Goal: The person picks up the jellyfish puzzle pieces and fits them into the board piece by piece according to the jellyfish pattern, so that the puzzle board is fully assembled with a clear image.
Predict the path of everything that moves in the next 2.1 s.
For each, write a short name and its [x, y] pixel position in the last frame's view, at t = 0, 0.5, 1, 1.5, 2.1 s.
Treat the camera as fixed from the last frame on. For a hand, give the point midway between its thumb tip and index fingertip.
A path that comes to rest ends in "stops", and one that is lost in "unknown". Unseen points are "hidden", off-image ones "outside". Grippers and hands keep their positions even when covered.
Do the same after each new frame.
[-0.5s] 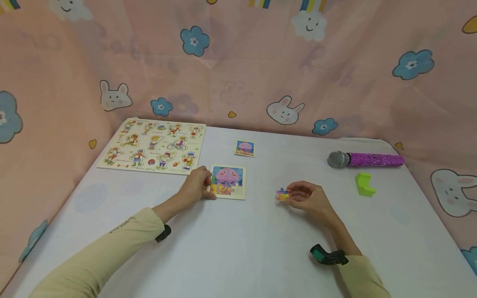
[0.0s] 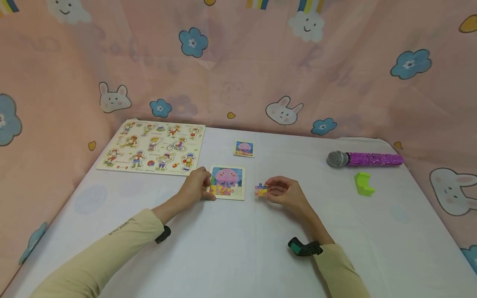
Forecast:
small yellow and pink jigsaw piece: [261, 191] [239, 190] stops
right hand: [272, 190] [252, 186] [247, 190] stops

